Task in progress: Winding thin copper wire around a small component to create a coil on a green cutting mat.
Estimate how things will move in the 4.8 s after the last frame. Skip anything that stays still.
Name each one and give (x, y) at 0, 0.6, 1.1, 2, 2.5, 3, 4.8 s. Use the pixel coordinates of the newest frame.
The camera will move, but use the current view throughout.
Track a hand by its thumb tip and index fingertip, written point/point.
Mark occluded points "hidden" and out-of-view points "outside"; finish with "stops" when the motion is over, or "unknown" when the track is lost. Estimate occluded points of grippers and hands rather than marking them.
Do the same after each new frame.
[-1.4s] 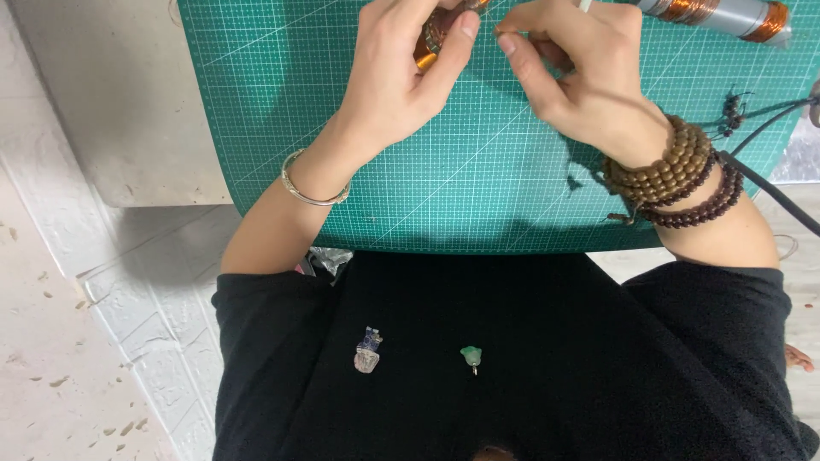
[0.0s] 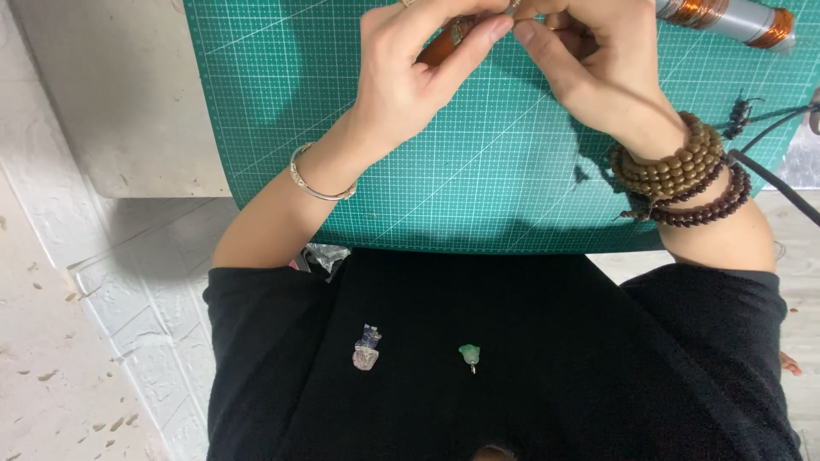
small rod component wound with copper wire: (461, 28) (466, 20) (484, 25) (477, 38) (470, 52) (469, 52) (505, 40)
left hand: (502, 24)/(502, 5) (493, 13)/outside (484, 5)/outside (481, 22)/(511, 2) (472, 22)/(512, 7) (471, 22)/(512, 15) (508, 51)/(513, 33)
right hand: (519, 13)/(520, 33) (518, 18)/(519, 34) (517, 22)/(514, 29) (514, 35)/(511, 33) (514, 36)/(512, 46) (513, 37)/(506, 42) unknown

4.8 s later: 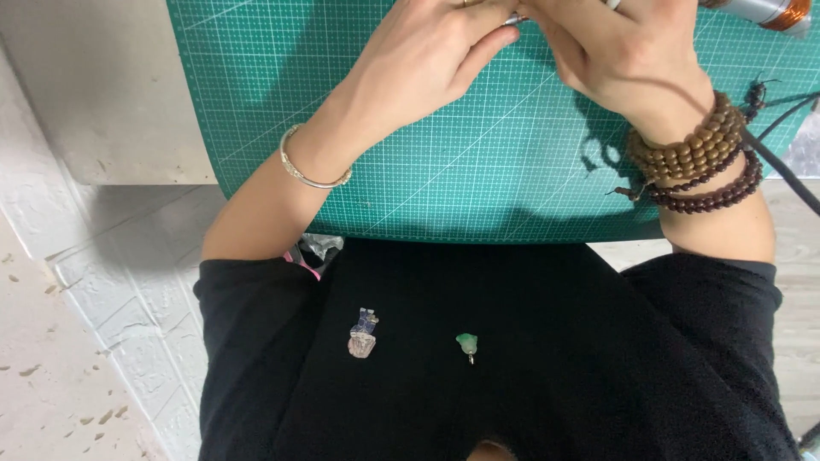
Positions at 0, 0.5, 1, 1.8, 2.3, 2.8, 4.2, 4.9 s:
small rod component wound with copper wire: (510, 20) (511, 44) (532, 36) (499, 32) (524, 27) (456, 37) (480, 37) (478, 33)
left hand: (513, 32)/(518, 13) (520, 47)/(508, 28) (531, 34)/(509, 35) (527, 35)/(505, 23) (527, 37)/(509, 25) outside outside outside

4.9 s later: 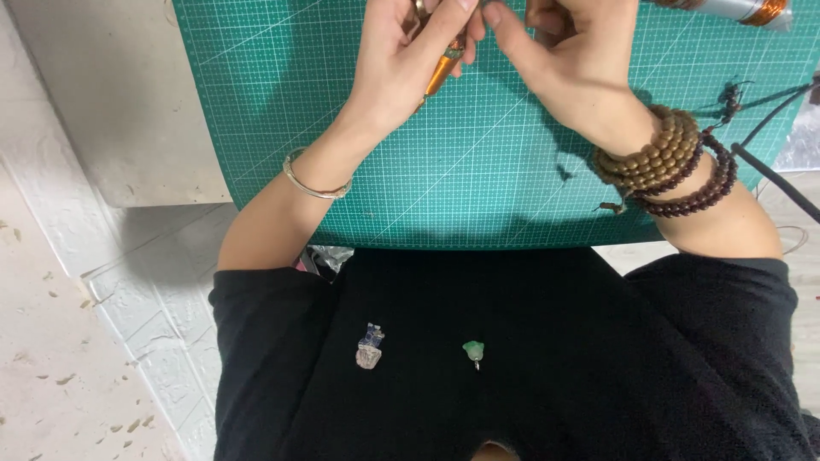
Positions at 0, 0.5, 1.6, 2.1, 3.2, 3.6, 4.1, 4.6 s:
small rod component wound with copper wire: (452, 51) (454, 54) (459, 49) (445, 23) (446, 16) (445, 12) (460, 2) (461, 3)
small pale wooden tool: hidden hidden hidden (542, 12) (538, 16) (531, 25) (534, 17) (536, 20)
left hand: outside/(478, 12) (473, 1)/(478, 26) (475, 14)/outside (483, 14)/(486, 8) (471, 8)/(476, 14) outside outside outside
right hand: outside/(531, 32) outside/(491, 26) (508, 4)/(539, 56) (514, 4)/(516, 29) (502, 13)/outside (489, 22)/(482, 3) (494, 11)/outside (494, 16)/outside

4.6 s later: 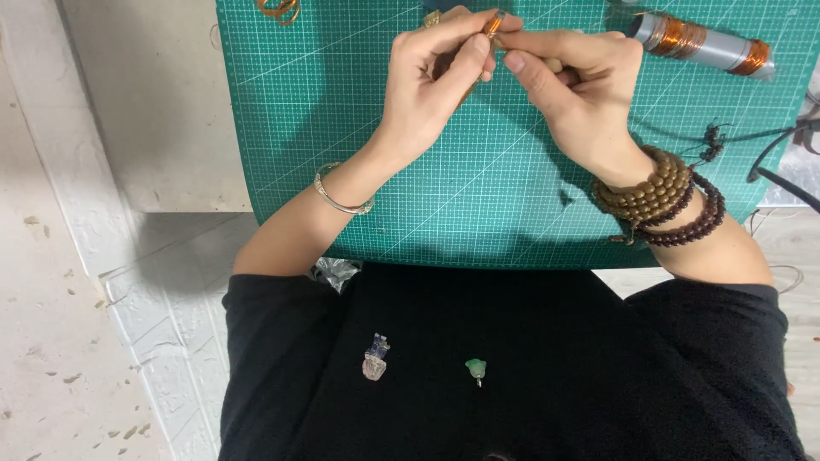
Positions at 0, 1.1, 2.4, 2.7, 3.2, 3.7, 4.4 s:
left hand: (487, 38)/(513, 21) (498, 46)/(514, 20) (499, 50)/(516, 24) (494, 45)/(517, 20) (503, 48)/(504, 32) (493, 47)/(504, 56) (487, 48)/(481, 76)
right hand: (509, 58)/(499, 36) (518, 48)/(507, 33) (516, 54)/(505, 42) (520, 45)/(506, 32) (522, 52)/(506, 40) (512, 56)/(503, 45) (509, 65)/(498, 49)

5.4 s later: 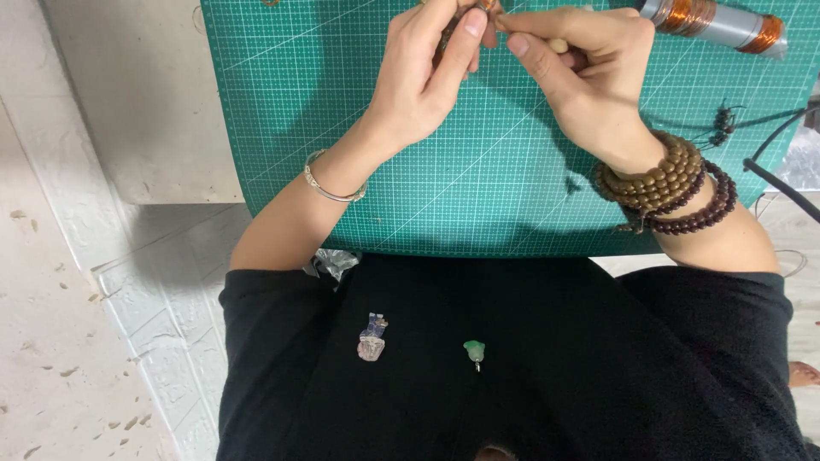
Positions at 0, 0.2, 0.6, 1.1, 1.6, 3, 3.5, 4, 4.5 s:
left hand: (475, 18)/(495, 17) (483, 22)/(492, 23) (490, 28)/(499, 24) (480, 31)/(474, 61) (484, 27)/(481, 50) (490, 29)/(491, 13) (475, 22)/(480, 56) (481, 20)/(485, 53) (481, 11)/(483, 43)
right hand: (511, 34)/(499, 25) (510, 32)/(498, 19) (514, 33)/(502, 23) (506, 45)/(495, 31) (508, 45)/(497, 29) (522, 31)/(502, 18) (512, 47)/(496, 34) (507, 36)/(504, 36) (497, 41)/outside

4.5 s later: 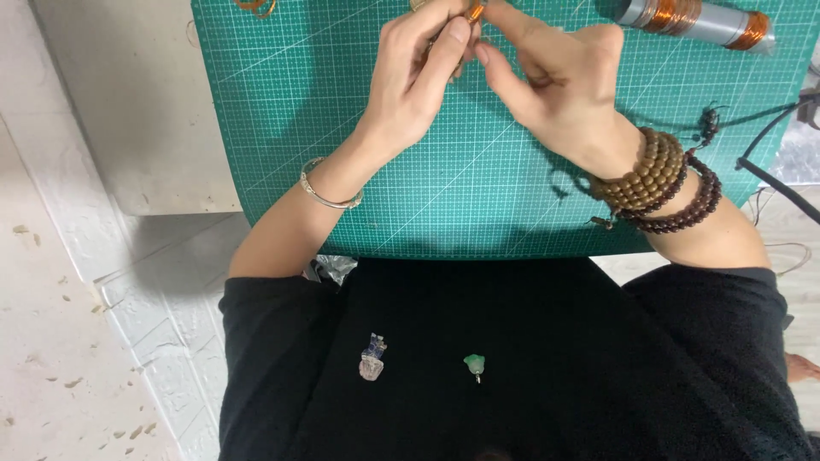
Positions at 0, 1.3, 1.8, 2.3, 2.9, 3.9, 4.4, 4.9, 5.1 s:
small rod component wound with copper wire: (461, 29) (461, 40) (460, 46) (469, 49) (479, 77) (457, 63) (454, 68) (446, 44) (448, 47)
left hand: (467, 20)/(471, 51) (465, 33)/(466, 66) (460, 29)/(480, 51) (476, 49)/(481, 76) (498, 77)/(492, 63) (458, 33)/(467, 76) (455, 32)/(474, 59) (475, 35)/(483, 36) (477, 39)/(482, 39)
right hand: (484, 48)/outside (483, 47)/(481, 25) (488, 36)/(477, 15) (496, 14)/(533, 66) (501, 23)/(561, 63) (505, 32)/(538, 73) (512, 21)/(559, 60) (509, 30)/(542, 50) (510, 28)/(553, 51)

